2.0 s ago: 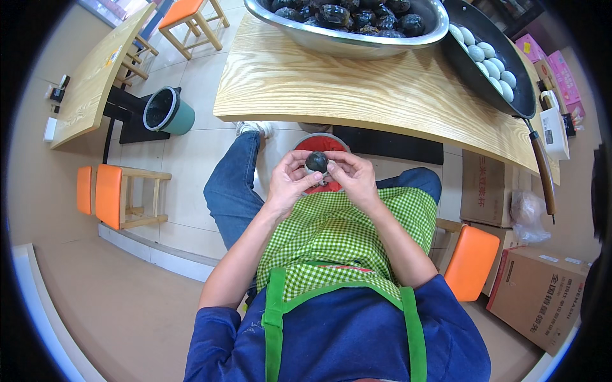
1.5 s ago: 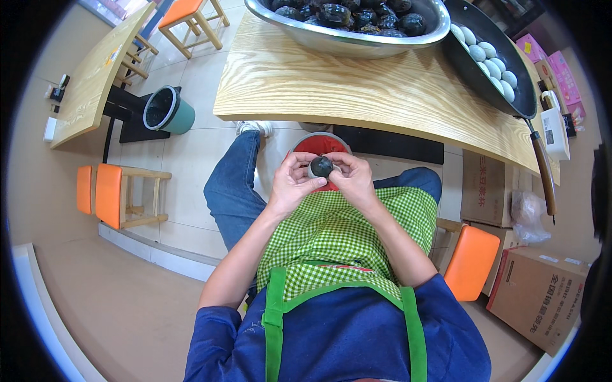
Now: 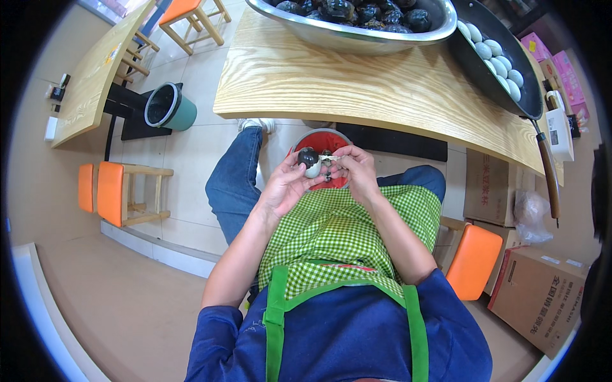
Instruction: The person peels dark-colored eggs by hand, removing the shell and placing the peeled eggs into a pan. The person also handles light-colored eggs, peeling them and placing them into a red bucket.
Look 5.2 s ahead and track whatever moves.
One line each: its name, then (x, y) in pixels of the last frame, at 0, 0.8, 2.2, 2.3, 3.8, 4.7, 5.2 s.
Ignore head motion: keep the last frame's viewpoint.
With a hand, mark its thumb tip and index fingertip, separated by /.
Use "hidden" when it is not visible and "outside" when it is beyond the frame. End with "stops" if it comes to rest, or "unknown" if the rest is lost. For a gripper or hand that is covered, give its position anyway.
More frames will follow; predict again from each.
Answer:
left hand: (305, 162)/(312, 151) (298, 157)/(312, 155) (315, 168)/(311, 154) (314, 168)/(311, 154) (316, 166)/(314, 152) (324, 169)/(322, 154) (327, 168)/(317, 152)
right hand: (339, 157)/(335, 154) (345, 158)/(341, 156) (316, 176)/(315, 160) (317, 176)/(315, 160) (324, 174)/(321, 158) (331, 169)/(329, 161) (334, 165)/(333, 160)

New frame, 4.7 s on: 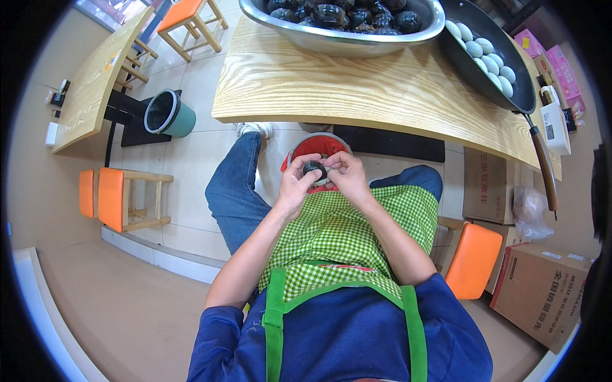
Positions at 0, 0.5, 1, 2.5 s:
dark century egg: (315, 172) (313, 167) (312, 170) (295, 161)
left hand: (321, 172)/(318, 156) (323, 170)/(314, 155) (321, 178)/(317, 156) (283, 153)/(303, 155)

